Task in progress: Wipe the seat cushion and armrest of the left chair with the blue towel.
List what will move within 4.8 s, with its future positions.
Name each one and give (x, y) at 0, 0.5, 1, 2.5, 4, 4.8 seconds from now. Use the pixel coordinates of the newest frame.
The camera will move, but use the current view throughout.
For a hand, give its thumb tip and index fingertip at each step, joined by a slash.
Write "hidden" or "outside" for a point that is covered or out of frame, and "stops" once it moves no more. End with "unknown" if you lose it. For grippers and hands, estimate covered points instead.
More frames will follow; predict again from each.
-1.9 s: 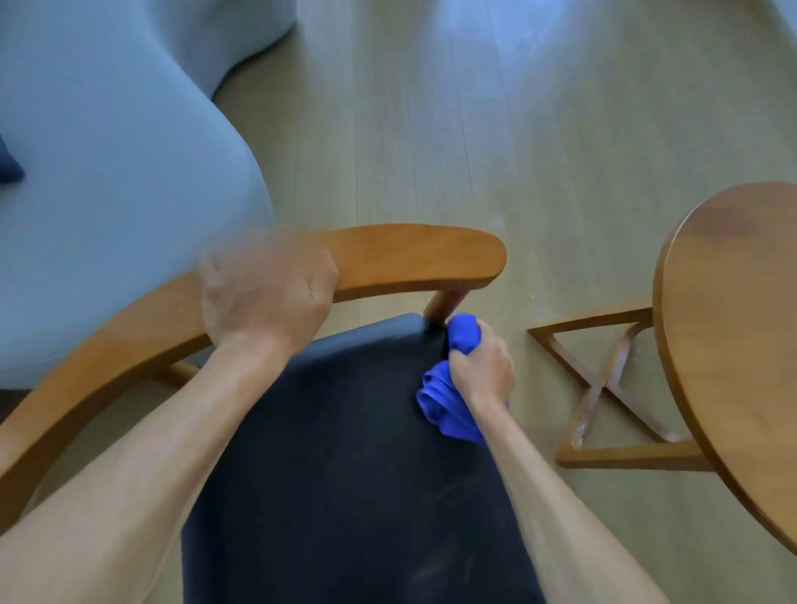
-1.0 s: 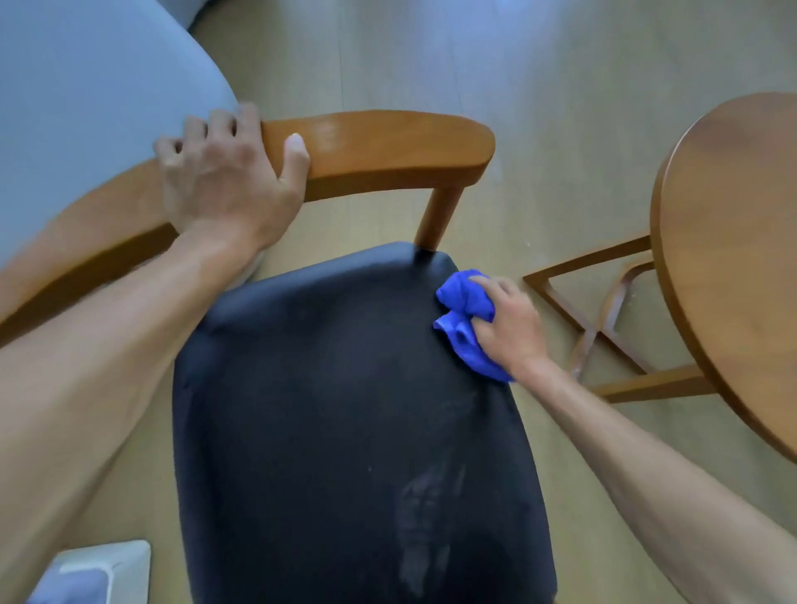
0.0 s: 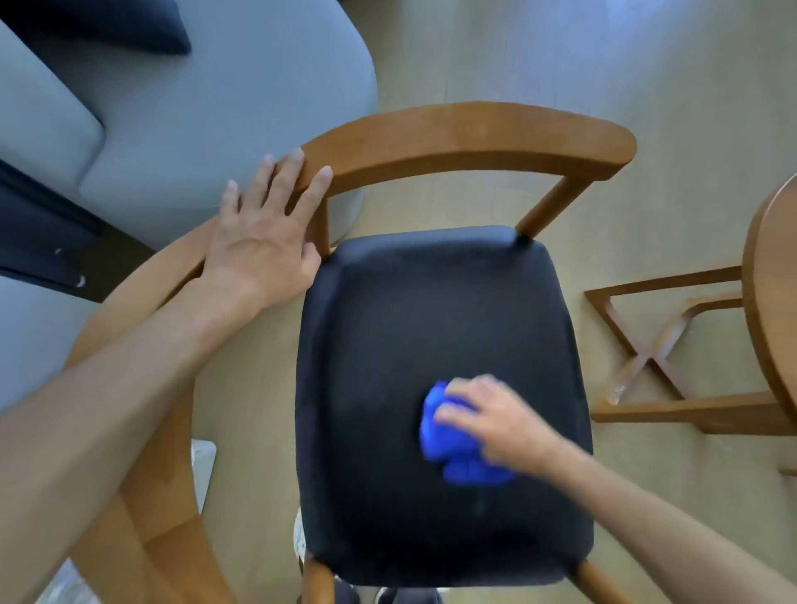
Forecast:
blue towel: (458, 436) (458, 540) (36, 401) outside outside hidden
left hand: (307, 243)/(318, 165) (278, 265)/(274, 194) outside/(5, 228) outside/(259, 603) outside unknown
right hand: (475, 431)/(447, 410) (450, 542)/(404, 523) outside outside outside unknown

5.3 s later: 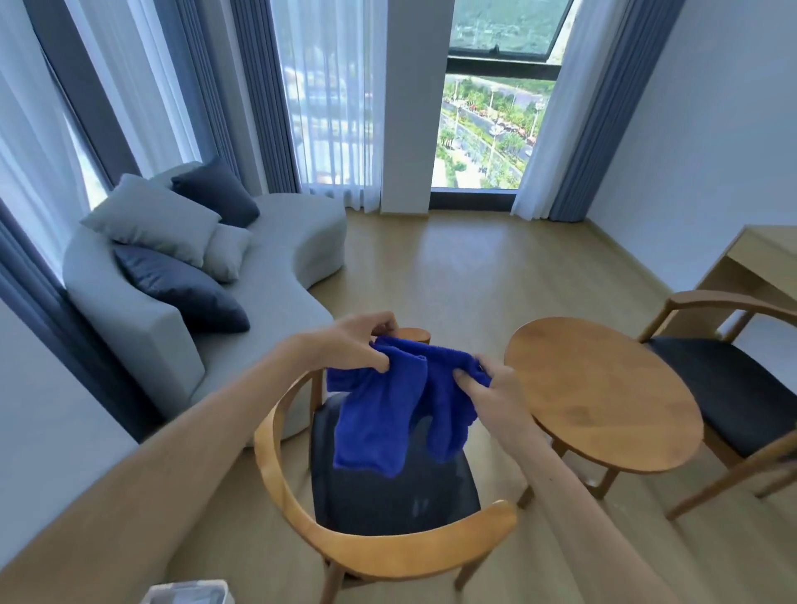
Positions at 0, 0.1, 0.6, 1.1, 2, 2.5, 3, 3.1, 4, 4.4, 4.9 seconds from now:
blue towel: (405, 399) (411, 394) (410, 365) (400, 372) (416, 385) (409, 377) (429, 377) (437, 370) (421, 371) (424, 383) (432, 363)
left hand: (383, 363)/(395, 347) (369, 357)/(393, 343) (304, 317)/(320, 330) (309, 327)/(318, 337) (349, 325)/(360, 336) (393, 322)/(370, 337) (391, 351)/(386, 349) (387, 346)/(395, 348) (388, 317)/(373, 326) (392, 334)/(391, 325) (420, 320)/(429, 318)
right hand: (455, 368)/(449, 363) (471, 354)/(465, 350) (518, 338)/(499, 333) (506, 342)/(483, 345) (478, 348)/(460, 353) (461, 343)/(441, 349) (449, 334)/(429, 336) (456, 330)/(437, 336) (473, 350)/(477, 348) (471, 347)/(464, 341) (414, 335)/(428, 321)

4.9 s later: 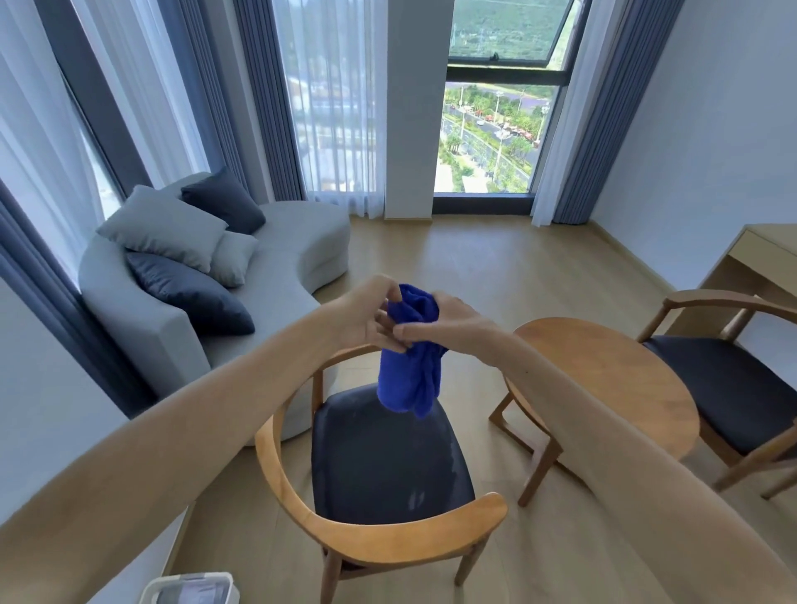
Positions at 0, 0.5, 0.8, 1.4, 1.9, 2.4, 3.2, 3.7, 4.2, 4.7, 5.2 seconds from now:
blue towel: (411, 352) (423, 340) (420, 332) (402, 406) (373, 433) (365, 436) (343, 426) (425, 395) (332, 426) (418, 413) (349, 401)
left hand: (399, 313)/(409, 312) (431, 319)/(425, 285) (417, 295)/(401, 272) (321, 356)/(318, 350) (299, 376)/(292, 369) (309, 365)/(297, 361) (316, 360)/(303, 365) stops
right hand: (393, 327)/(406, 314) (424, 309)/(434, 281) (414, 332)/(409, 299) (395, 399)/(397, 376) (372, 430)/(367, 423) (347, 443)/(353, 419) (337, 432)/(327, 417) (416, 388)/(417, 375) (322, 434)/(317, 417) (416, 412)/(410, 400) (333, 400)/(332, 387)

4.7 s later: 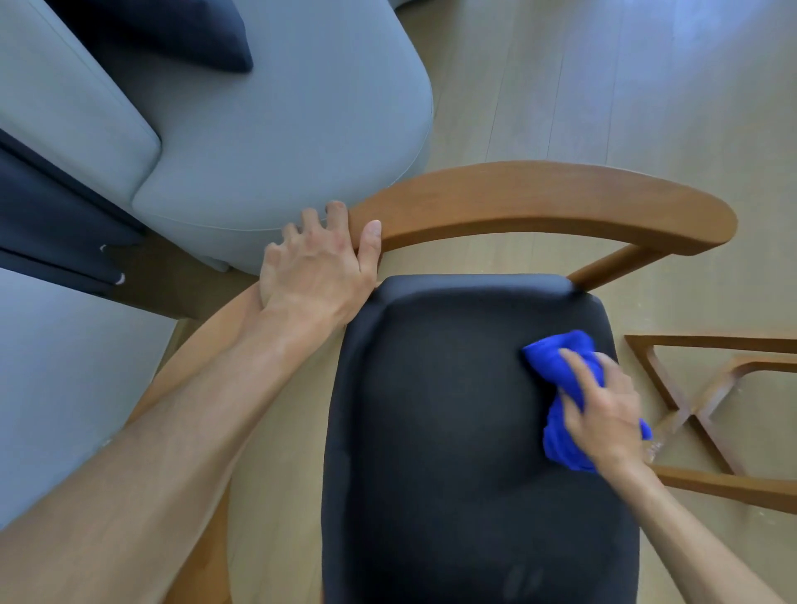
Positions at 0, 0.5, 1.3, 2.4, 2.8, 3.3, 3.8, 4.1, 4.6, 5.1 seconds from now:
blue towel: (580, 399) (429, 317) (359, 569) (486, 543) (562, 528) outside outside outside outside outside
left hand: (372, 224)/(332, 220) (371, 224)/(334, 221) (372, 221)/(333, 215) (372, 219)/(328, 201) (365, 279)/(343, 210) (333, 341)/(326, 264) (267, 523)/(242, 443) outside/(245, 553) outside/(242, 563) outside/(235, 578)
right hand: (573, 393)/(567, 358) (394, 306)/(396, 271) outside (492, 585)/(452, 555) (553, 538)/(550, 488) outside/(411, 602) outside outside outside outside

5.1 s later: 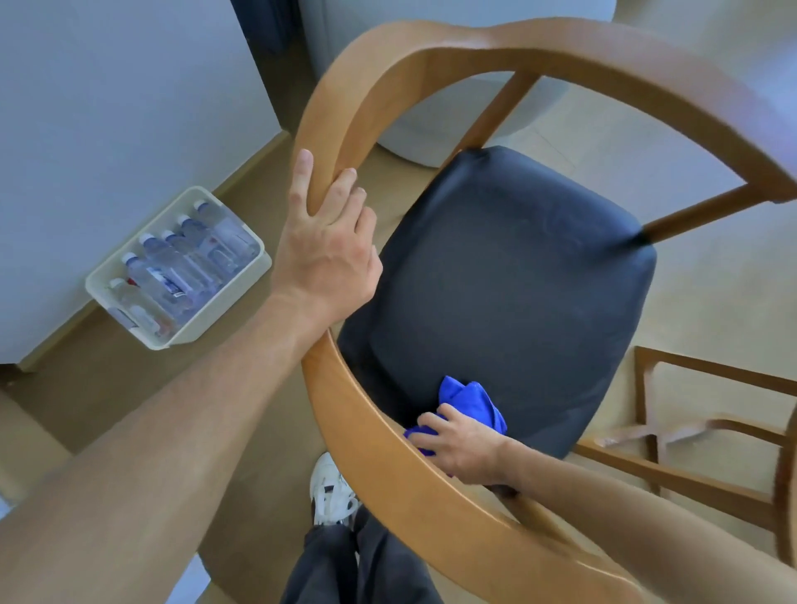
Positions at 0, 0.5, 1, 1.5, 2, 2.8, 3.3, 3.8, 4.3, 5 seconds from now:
blue towel: (461, 418) (565, 394) (568, 410) (609, 338) (627, 339) (547, 491) (629, 342) (556, 487) (619, 421) (540, 277)
left hand: (365, 237)/(346, 213) (364, 242)/(347, 217) (375, 265)/(361, 233) (518, 339)/(528, 275) (519, 340)/(528, 276) (518, 340)/(528, 278) (517, 340)/(527, 277) (517, 340)/(527, 276) (520, 336)/(525, 278) (472, 301)/(468, 231)
right hand: (460, 467)/(430, 460) (565, 399)/(548, 364) (570, 415)/(540, 381) (573, 339)/(634, 302) (628, 333)/(634, 288) (544, 506)/(542, 464) (621, 352)/(638, 327) (559, 501)/(538, 481) (599, 427)/(623, 396) (534, 265)/(563, 240)

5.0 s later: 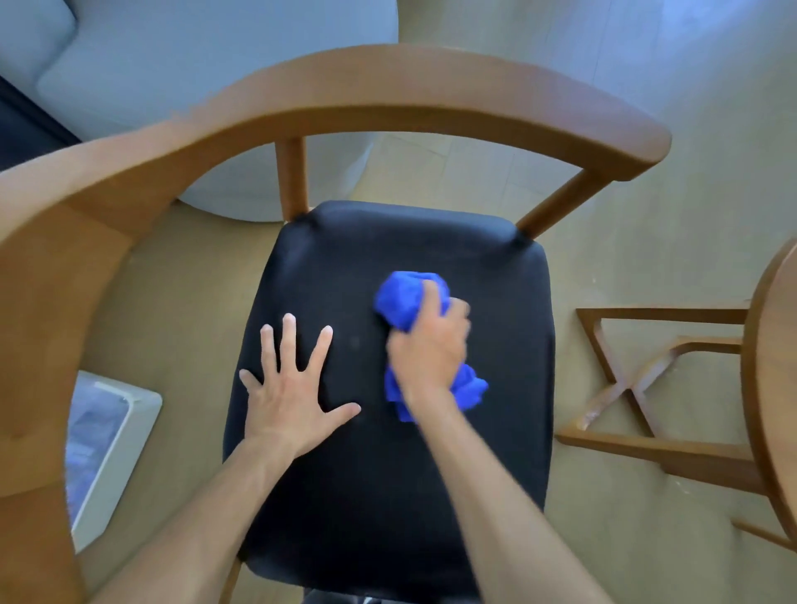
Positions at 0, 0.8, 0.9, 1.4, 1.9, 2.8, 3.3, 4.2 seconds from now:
blue towel: (423, 342) (372, 470) (328, 528) (403, 339) (395, 384) (516, 316) (459, 559) hidden
left hand: (359, 404)/(321, 325) (255, 389)/(278, 331) (252, 382)/(277, 333) (255, 406)/(270, 357) (234, 426)/(244, 413) (310, 407)/(310, 360) (371, 426)/(360, 375) unknown
right hand: (411, 332)/(431, 289) (365, 486)/(350, 434) (322, 540)/(291, 514) (411, 346)/(389, 300) (400, 390)/(363, 352) (518, 328)/(490, 285) (440, 552)/(423, 485) unknown

